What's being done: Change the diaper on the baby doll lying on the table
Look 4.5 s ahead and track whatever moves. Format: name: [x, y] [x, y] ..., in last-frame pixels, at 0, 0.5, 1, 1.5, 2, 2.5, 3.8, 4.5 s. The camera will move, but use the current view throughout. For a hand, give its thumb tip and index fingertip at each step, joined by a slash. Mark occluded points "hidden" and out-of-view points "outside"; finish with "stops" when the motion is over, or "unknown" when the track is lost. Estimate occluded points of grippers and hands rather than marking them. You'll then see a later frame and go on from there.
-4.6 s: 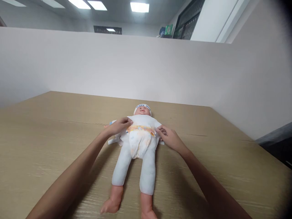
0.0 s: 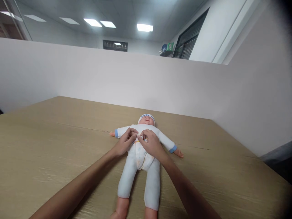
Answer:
left hand: [136, 133]/[138, 133] [127, 136]/[131, 135] [140, 172]/[132, 167] [137, 165]/[137, 164] [136, 164]/[131, 159] [137, 163]/[133, 160] [136, 163]/[130, 159] [134, 159]/[135, 159]
right hand: [139, 136]/[143, 140] [152, 136]/[150, 133] [152, 176]/[149, 173] [146, 169]/[144, 166] [147, 165]/[152, 161] [148, 163]/[152, 166] [146, 166]/[150, 168] [149, 165]/[150, 167]

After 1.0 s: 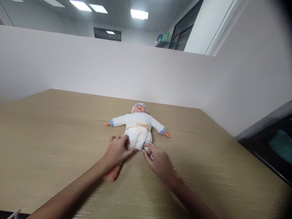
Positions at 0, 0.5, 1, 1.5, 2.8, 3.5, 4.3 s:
left hand: [135, 151]/[128, 147] [132, 145]/[133, 145] [132, 145]/[127, 141] [133, 143]/[129, 142] [132, 143]/[127, 141] [130, 140]/[131, 141] [117, 129]/[122, 135]
right hand: [146, 152]/[143, 151] [140, 148]/[139, 146] [141, 144]/[146, 141] [142, 142]/[145, 145] [140, 145]/[144, 147] [143, 144]/[143, 146] [153, 146]/[151, 146]

